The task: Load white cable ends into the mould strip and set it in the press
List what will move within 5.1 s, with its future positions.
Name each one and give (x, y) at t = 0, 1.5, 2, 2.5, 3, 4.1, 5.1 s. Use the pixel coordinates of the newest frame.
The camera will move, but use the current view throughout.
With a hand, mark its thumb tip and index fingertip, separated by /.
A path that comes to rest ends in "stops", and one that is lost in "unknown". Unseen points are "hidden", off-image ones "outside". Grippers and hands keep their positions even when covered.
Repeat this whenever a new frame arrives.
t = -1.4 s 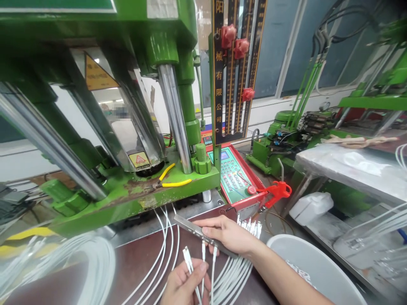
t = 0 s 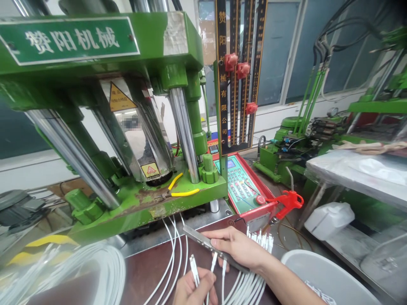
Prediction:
metal mould strip: (210, 245) (206, 248) (205, 247) (209, 247) (208, 246) (210, 241) (196, 244)
bunch of four white cables: (210, 280) (212, 279) (211, 279) (218, 283) (218, 278) (205, 270) (182, 264)
bunch of four white cables: (173, 263) (173, 263) (173, 263) (173, 263) (173, 263) (162, 274) (146, 275)
left hand: (213, 267)/(214, 288) (213, 269)/(211, 286) (212, 266)/(210, 283) (206, 268)/(210, 270) unknown
right hand: (210, 244)/(200, 235) (211, 247)/(202, 239) (211, 248)/(202, 243) (213, 262)/(203, 244) (211, 262)/(201, 245) (223, 248)/(207, 235) (200, 228)/(199, 228)

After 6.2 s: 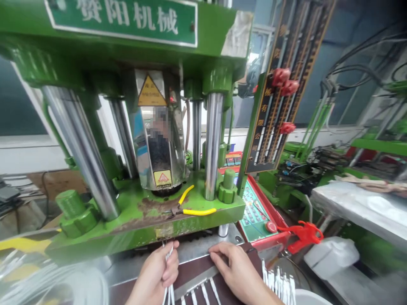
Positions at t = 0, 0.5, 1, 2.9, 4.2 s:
metal mould strip: hidden hidden hidden (180, 304) outside
bunch of four white cables: (169, 284) (170, 252) (171, 254) outside outside
right hand: (215, 252)/(210, 257) (215, 253)/(211, 256) (215, 254)/(211, 258) (207, 264)/(199, 277) outside

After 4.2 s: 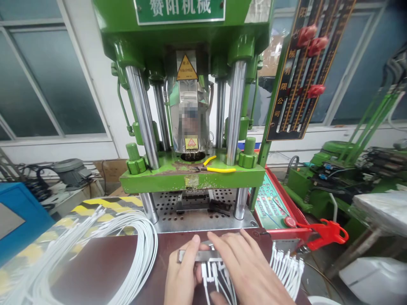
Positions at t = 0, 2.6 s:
metal mould strip: (202, 255) (196, 223)
right hand: (228, 281)/(209, 237) (201, 226)/(206, 221)

